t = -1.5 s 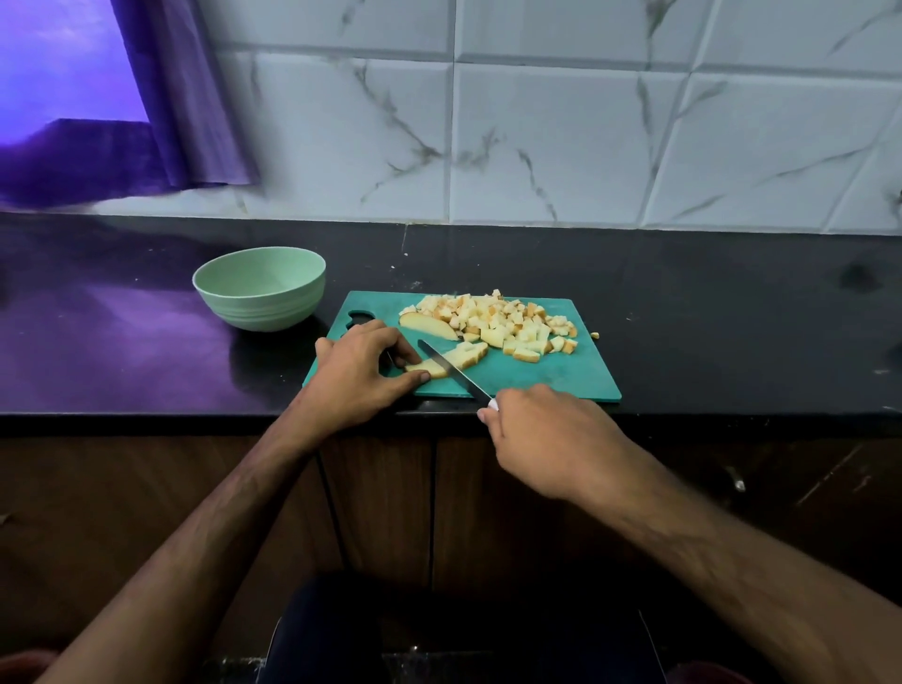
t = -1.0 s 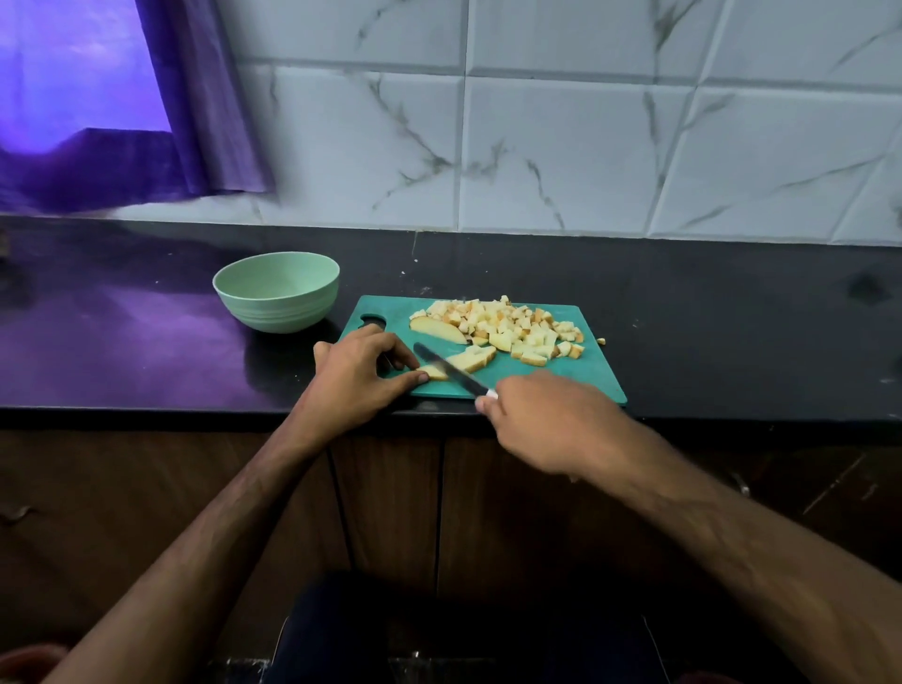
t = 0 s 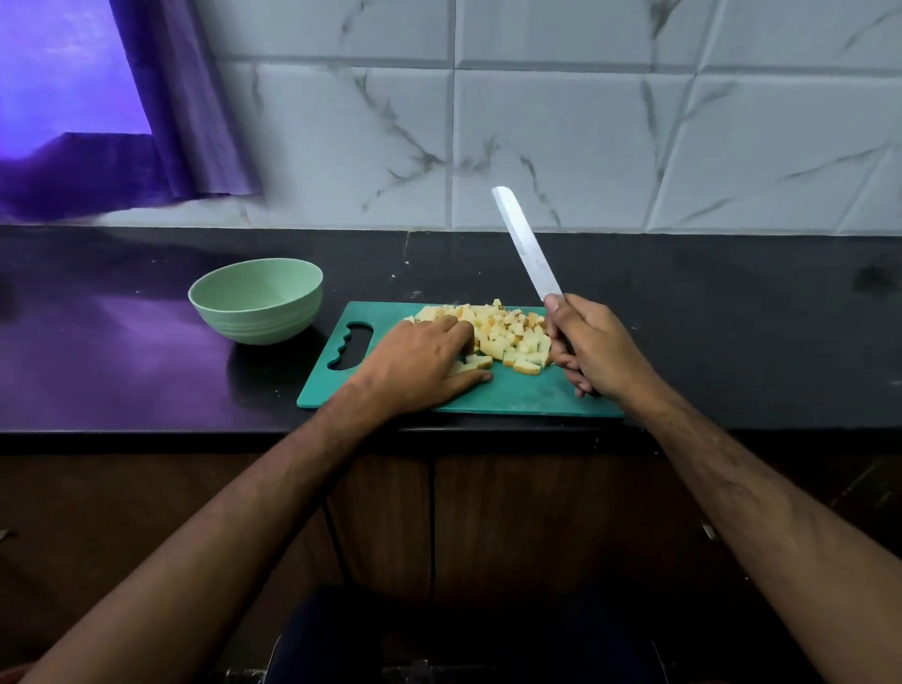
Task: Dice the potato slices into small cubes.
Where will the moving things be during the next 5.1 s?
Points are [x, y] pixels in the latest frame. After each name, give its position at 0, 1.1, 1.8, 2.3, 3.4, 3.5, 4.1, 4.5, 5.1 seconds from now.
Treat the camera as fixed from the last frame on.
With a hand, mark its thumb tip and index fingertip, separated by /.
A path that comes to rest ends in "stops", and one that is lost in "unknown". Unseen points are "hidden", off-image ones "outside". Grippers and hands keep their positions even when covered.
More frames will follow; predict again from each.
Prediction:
black-handled kitchen knife: [536, 265] [498, 377] [516, 361] [518, 376] [493, 373] [492, 374] [471, 374] [492, 377] [569, 400]
potato slice: [472, 362] [447, 348] stops
potato slice: hidden [425, 327] [435, 372] [442, 378] stops
left hand: [492, 369]/[463, 348] [399, 322]/[401, 315] [417, 379]/[412, 374] [420, 382]/[430, 349] [432, 383]/[428, 365] stops
right hand: [549, 295]/[554, 336] [518, 384]/[546, 388] [535, 367]/[561, 379] [542, 384]/[566, 397] [512, 383]/[536, 400] [513, 383]/[536, 400] [478, 385]/[508, 398] [502, 390]/[536, 402] [594, 410]/[638, 432]

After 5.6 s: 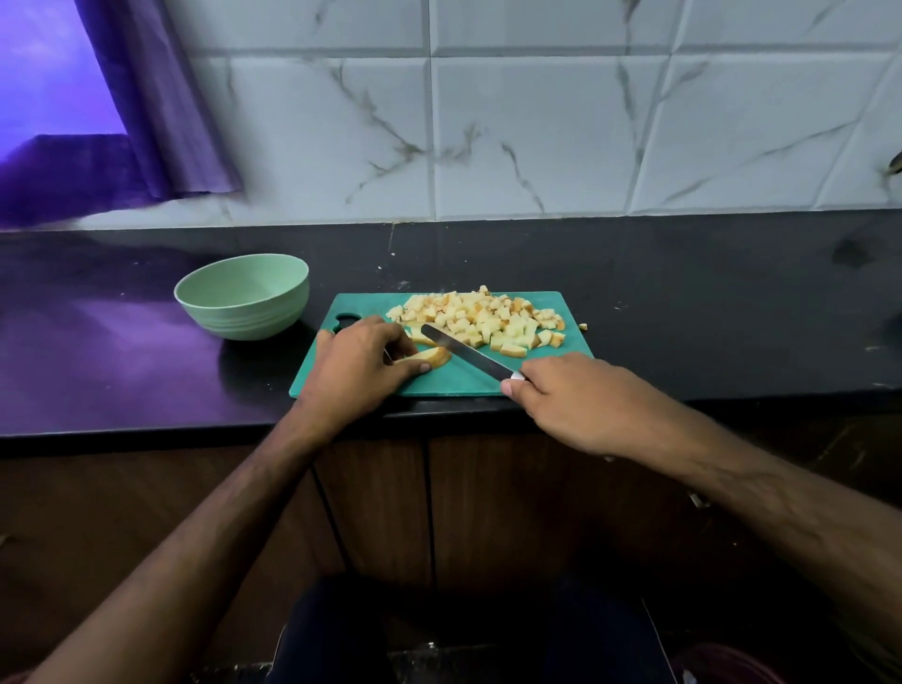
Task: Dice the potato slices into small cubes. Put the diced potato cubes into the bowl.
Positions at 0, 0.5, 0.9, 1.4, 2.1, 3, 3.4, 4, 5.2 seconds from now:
black-handled kitchen knife: [486, 364] [476, 388] [459, 373] [449, 353] [433, 358] [490, 307] [558, 277] [608, 306] [587, 256]
potato slice: [426, 358] [427, 358] [419, 363] [421, 361] [412, 365] [428, 357] [436, 352] [401, 368] [401, 368]
left hand: [429, 356]/[411, 355] [434, 359]/[412, 363] [419, 360]/[401, 353] [415, 357]/[394, 354] [399, 364]/[375, 362] [432, 363]/[425, 341] [449, 356]/[445, 344] [419, 323]/[435, 318] [394, 291]/[398, 286]
right hand: [496, 375]/[529, 407] [485, 408]/[512, 434] [470, 387]/[496, 415] [465, 368]/[491, 396] [449, 369]/[479, 393] [509, 322]/[531, 359] [568, 295]/[583, 332] [619, 334]/[630, 330] [579, 309]/[557, 300]

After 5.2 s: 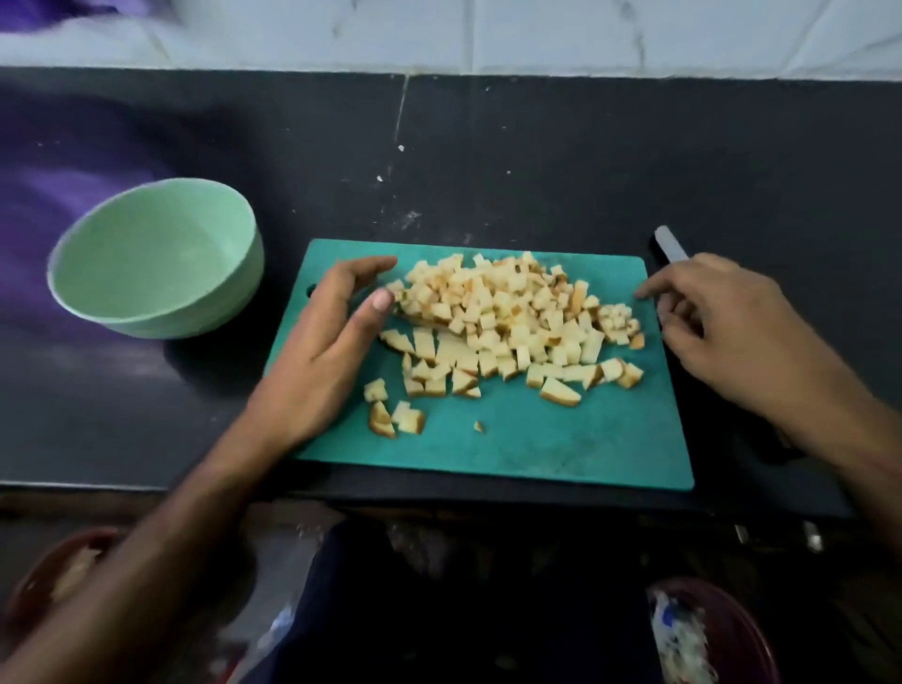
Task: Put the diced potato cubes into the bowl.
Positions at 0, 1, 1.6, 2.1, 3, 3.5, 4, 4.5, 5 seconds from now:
light green bowl: [158, 258] [156, 230] [459, 122] [457, 99] stops
diced potato cubes: [502, 322] [502, 322] [502, 322] [485, 317] [476, 334] [475, 329] [486, 261] [457, 170] [478, 309]
left hand: [385, 293]/[396, 263] [101, 304]/[78, 289] [395, 170]/[387, 157] [413, 280]/[406, 252] [445, 254]/[463, 243] [464, 226]/[459, 237] [471, 157]/[478, 166] [432, 82]/[455, 102] [390, 103]/[406, 75]
right hand: [673, 315]/[642, 295] [549, 269]/[541, 250] [625, 251]/[604, 252] [554, 255]/[540, 245] [452, 350]/[454, 291] [449, 311]/[450, 284] [447, 227]/[422, 214] [453, 173]/[429, 155] [482, 131]/[435, 105]

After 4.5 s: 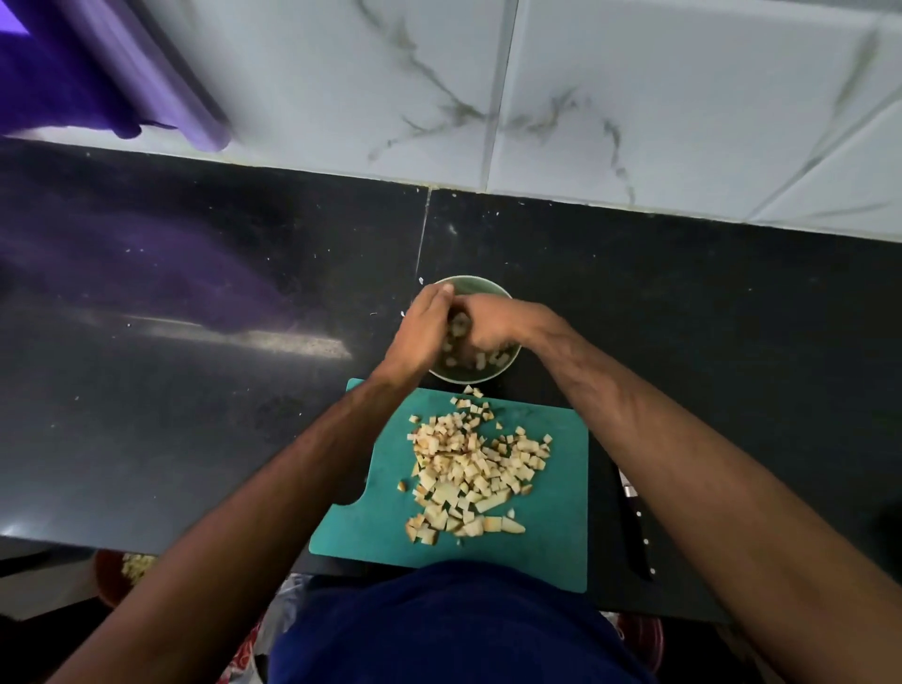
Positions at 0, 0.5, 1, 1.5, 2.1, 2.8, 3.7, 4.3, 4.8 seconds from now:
diced potato cubes: [462, 338] [465, 472] [465, 472] [461, 475] [461, 478] [468, 477] [452, 475] [450, 478] [451, 438]
left hand: [448, 290]/[464, 295] [417, 328]/[429, 297] [431, 573]/[407, 444] [453, 547]/[452, 418] [449, 444]/[432, 396] [439, 437]/[443, 401] [443, 435]/[453, 407] [435, 417]/[453, 418] [442, 380]/[458, 402]
right hand: [458, 355]/[442, 318] [482, 331]/[449, 312] [528, 406]/[510, 393] [452, 551]/[486, 424] [461, 414]/[461, 387] [499, 437]/[490, 415] [422, 504]/[435, 430] [424, 461]/[434, 429] [430, 439]/[424, 393]

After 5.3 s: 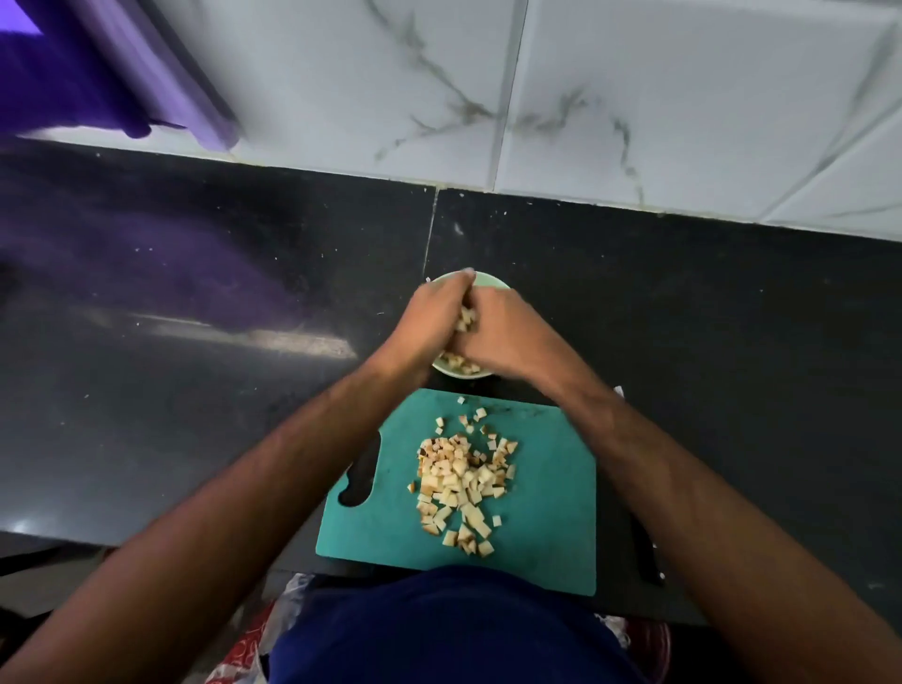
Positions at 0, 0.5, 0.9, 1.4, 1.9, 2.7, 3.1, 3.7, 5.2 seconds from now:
left hand: [469, 274]/[483, 300] [462, 258]/[472, 275] [416, 431]/[425, 409] [454, 403]/[460, 376] [450, 413]/[458, 408] [460, 439]/[466, 404] [435, 449]/[439, 413] [406, 442]/[439, 433] [401, 436]/[418, 421]
right hand: [447, 335]/[451, 316] [486, 296]/[462, 283] [519, 430]/[509, 415] [480, 407]/[472, 378] [486, 418]/[467, 403] [432, 535]/[465, 414] [428, 529]/[449, 426] [426, 532]/[417, 474] [467, 331]/[439, 313]

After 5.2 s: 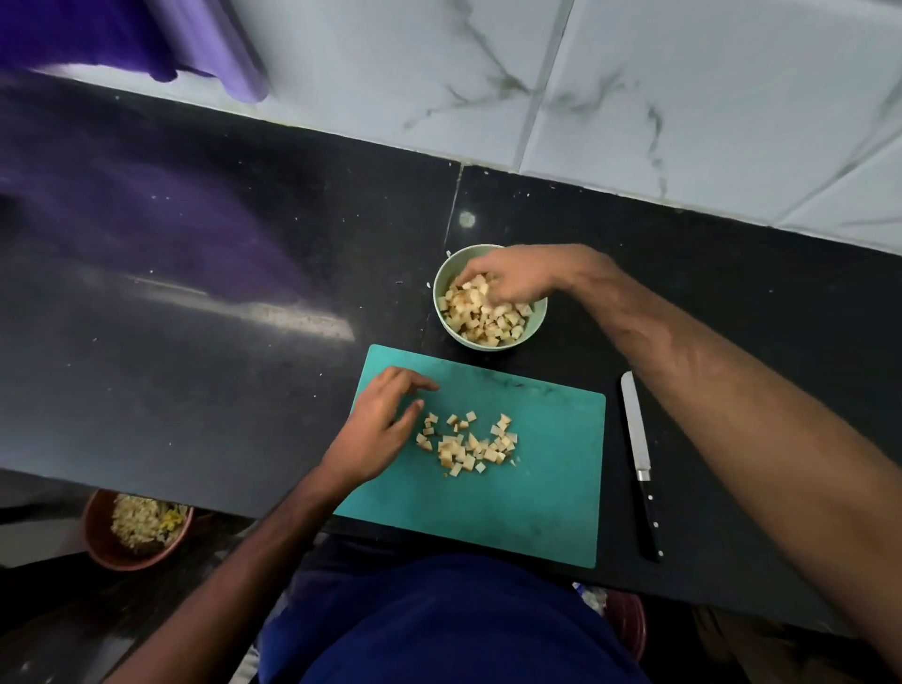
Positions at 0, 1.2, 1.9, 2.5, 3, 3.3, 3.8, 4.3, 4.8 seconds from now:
left hand: [419, 400]/[434, 388] [446, 457]/[460, 422] [441, 485]/[456, 446] [424, 432]/[432, 426] [423, 478]/[446, 439] [434, 483]/[448, 441] [464, 483]/[465, 440] [439, 482]/[464, 443] [453, 488]/[466, 458]
right hand: [490, 302]/[462, 284] [474, 446]/[479, 405] [446, 476]/[461, 422] [450, 465]/[464, 461] [456, 453]/[470, 458] [457, 454]/[468, 460] [482, 358]/[498, 385] [499, 274]/[465, 285] [536, 428]/[522, 414]

